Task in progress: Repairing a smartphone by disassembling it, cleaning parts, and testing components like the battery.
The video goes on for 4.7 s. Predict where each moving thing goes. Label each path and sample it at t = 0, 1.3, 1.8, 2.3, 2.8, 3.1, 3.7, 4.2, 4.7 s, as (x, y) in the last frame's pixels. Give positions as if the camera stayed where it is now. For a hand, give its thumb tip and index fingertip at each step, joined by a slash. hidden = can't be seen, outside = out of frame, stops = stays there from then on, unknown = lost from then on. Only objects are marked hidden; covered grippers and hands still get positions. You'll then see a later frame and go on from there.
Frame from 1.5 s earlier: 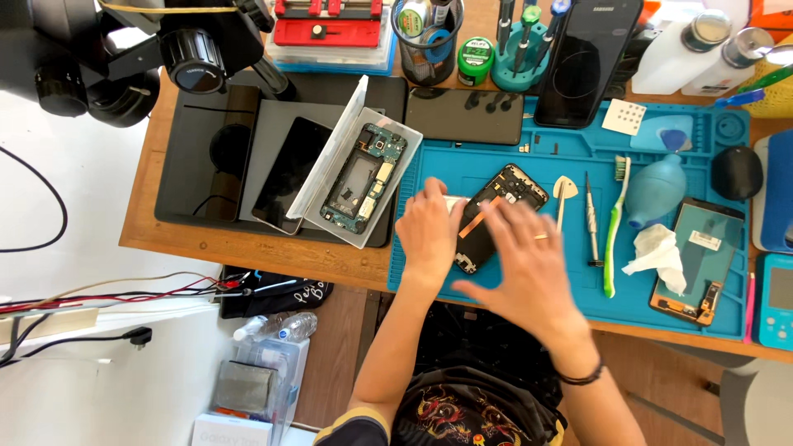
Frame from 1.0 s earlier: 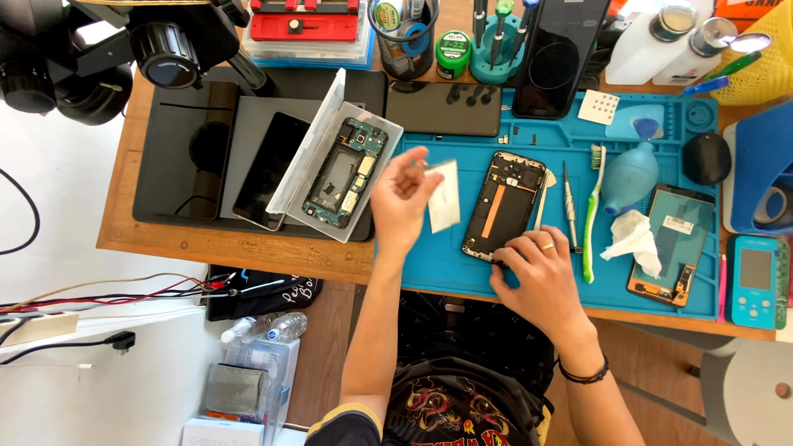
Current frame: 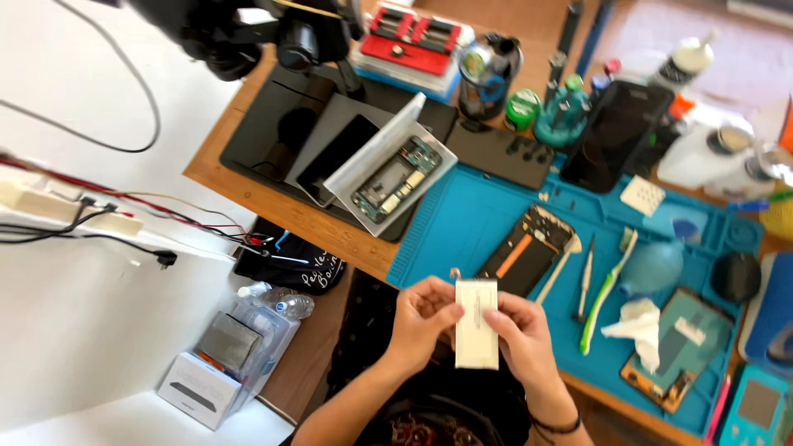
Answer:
white phone battery: (476, 323) (443, 288) (383, 258) (165, 150) hidden hidden hidden hidden hidden
left hand: (465, 307)/(457, 304) (429, 271)/(429, 268) (365, 238)/(361, 243) (76, 102)/(98, 130) unknown
right hand: (486, 310)/(471, 303) (447, 264)/(438, 258) (393, 233)/(385, 236) (199, 126)/(205, 137) unknown

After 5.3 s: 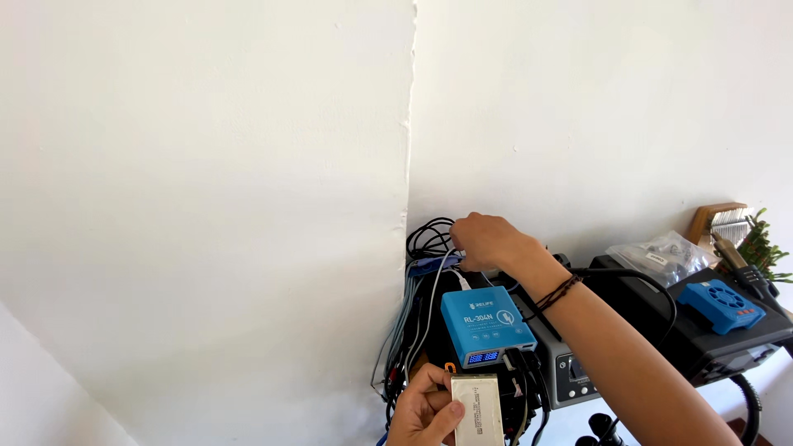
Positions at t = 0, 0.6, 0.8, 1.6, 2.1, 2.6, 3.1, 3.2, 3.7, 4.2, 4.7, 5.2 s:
white phone battery: (478, 411) (490, 419) (491, 425) outside outside outside outside outside outside outside outside outside
blue battery activation board with USB cable: (434, 263) (469, 256) (493, 238) outside outside outside outside outside outside outside outside outside
left hand: (459, 397)/(454, 394) (473, 399)/(464, 399) (471, 402)/(468, 398) outside outside outside outside outside outside outside outside outside
right hand: (467, 266)/(462, 249) (491, 239)/(486, 239) (524, 226)/(518, 233) outside outside outside outside outside outside outside outside outside

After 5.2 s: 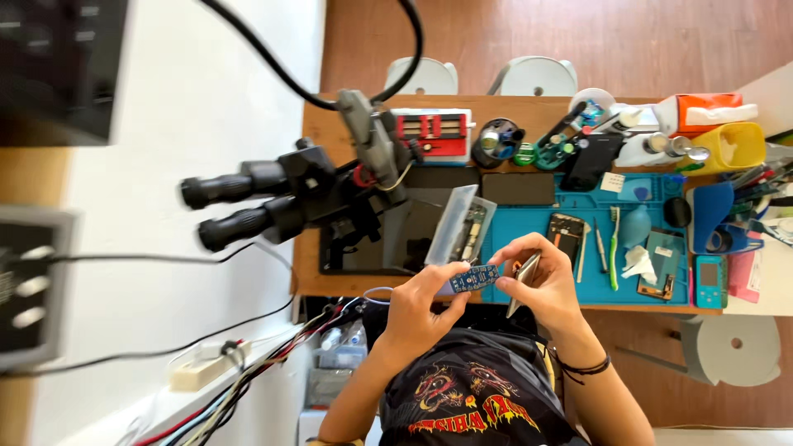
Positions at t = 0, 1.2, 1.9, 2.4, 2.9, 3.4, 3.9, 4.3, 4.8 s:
white phone battery: (523, 282) (543, 264) (539, 253) (497, 221) (506, 221) (509, 216) (533, 228) (589, 257) (614, 271)
blue battery activation board with USB cable: (472, 279) (519, 263) stops
phone midframe with green motherboard: (471, 233) (471, 233) (471, 233) (472, 236) (473, 234) (479, 231) (496, 246) (548, 262) (571, 269)
left hand: (469, 292)/(470, 267) (512, 268)/(514, 257) (501, 269)/(495, 257) (473, 254)/(450, 234) (468, 256)/(449, 233) (477, 250)/(454, 225) (493, 264)/(474, 244) (539, 296)/(523, 275) (555, 320)/(531, 298)
right hand: (493, 282)/(506, 255) (540, 270)/(528, 245) (533, 260)/(519, 238) (494, 231)/(479, 205) (494, 225)/(481, 197) (490, 209)/(488, 194) (516, 223)/(512, 208) (574, 246)/(579, 235) (601, 261)/(606, 252)

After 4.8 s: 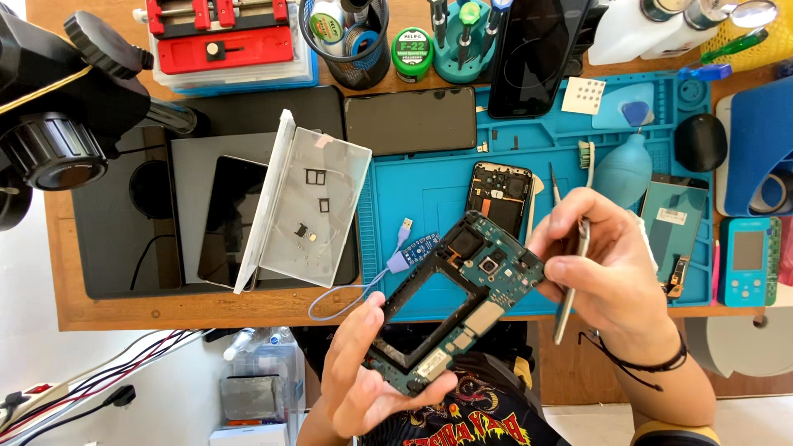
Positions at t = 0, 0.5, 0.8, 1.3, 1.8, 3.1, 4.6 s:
white phone battery: (571, 281) (583, 291) (580, 289) (571, 283) (560, 270) (539, 248) (532, 242)
phone midframe with green motherboard: (451, 304) (455, 318) (453, 317) (447, 310) (441, 298) (429, 278) (423, 269)
left hand: (452, 384)/(372, 368) (457, 399)/(370, 399) (454, 396)/(369, 395) (450, 394)/(370, 383) (447, 379)/(370, 374) (437, 351)/(372, 339) (431, 335)/(374, 320)
right hand: (545, 260)/(558, 237) (562, 286)/(571, 255) (558, 285)/(569, 255) (549, 273)/(558, 245) (536, 255)/(548, 229) (512, 230)/(524, 207) (502, 223)/(516, 201)

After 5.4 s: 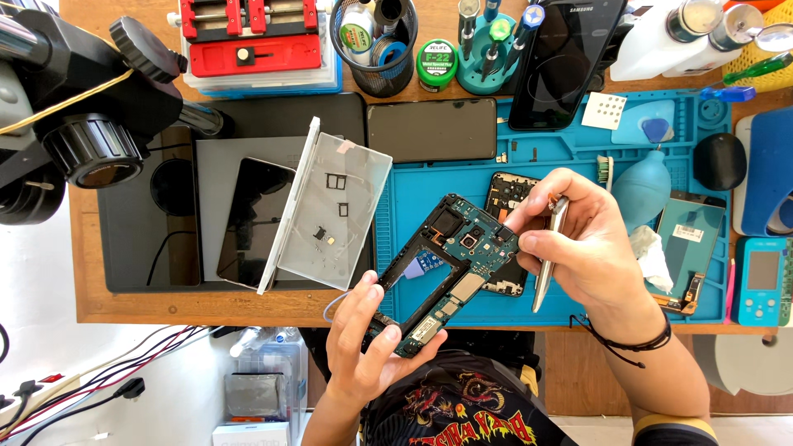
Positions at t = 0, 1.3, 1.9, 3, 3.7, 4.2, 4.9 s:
white phone battery: (550, 254) (428, 200) (464, 249) (570, 304) (572, 318) (566, 315) (491, 237)
blue battery activation board with USB cable: (425, 261) (425, 261) (440, 260) (485, 315) (486, 335) (482, 329) (434, 257)
phone midframe with green motherboard: (442, 275) (342, 207) stops
left hand: (446, 336)/(394, 326) (354, 244)/(329, 221) (439, 263)/(430, 261) (486, 336)/(476, 306) (485, 351)/(473, 322) (483, 342)/(473, 321) (437, 267)/(433, 247)
right hand: (519, 235)/(537, 213) (403, 205)/(374, 176) (466, 259)/(442, 232) (527, 308)/(541, 271) (526, 337)/(543, 297) (522, 330)/(539, 293) (459, 244)/(447, 221)

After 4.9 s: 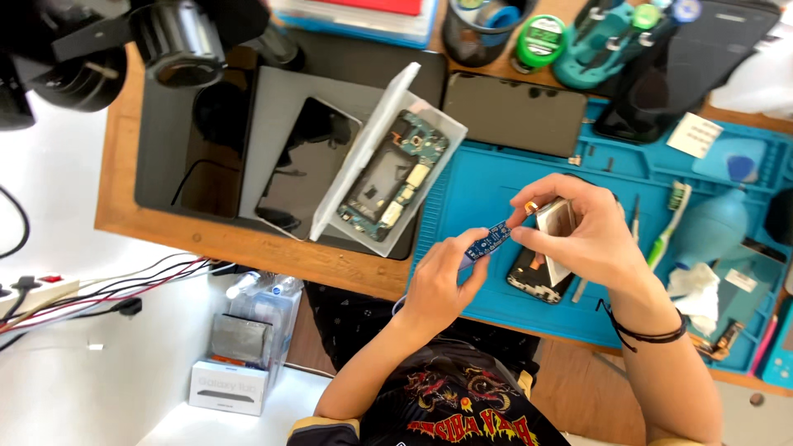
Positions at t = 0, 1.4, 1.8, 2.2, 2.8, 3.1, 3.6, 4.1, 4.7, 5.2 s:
white phone battery: (556, 235) (489, 194) (490, 199) (494, 206) (508, 220) (530, 240) (611, 297) (623, 299) (593, 268) (564, 259)
blue battery activation board with USB cable: (486, 243) (422, 191) (425, 194) (427, 200) (440, 216) (458, 226) (548, 273) (561, 275) (538, 226) (521, 226)
left hand: (483, 254)/(488, 232) (431, 221)/(419, 198) (432, 223)/(421, 200) (434, 229)/(423, 205) (445, 241)/(435, 219) (475, 245)/(462, 217) (543, 291)/(544, 259) (552, 294)/(550, 262) (498, 211)/(501, 193) (510, 246)/(501, 217)
right hand: (518, 235)/(513, 208) (450, 192)/(464, 179) (453, 195)/(464, 181) (456, 203)/(468, 188) (467, 222)/(462, 196) (493, 243)/(486, 218) (564, 306)/(570, 277) (575, 310)/(579, 282) (561, 244)/(576, 227) (536, 232)/(555, 226)

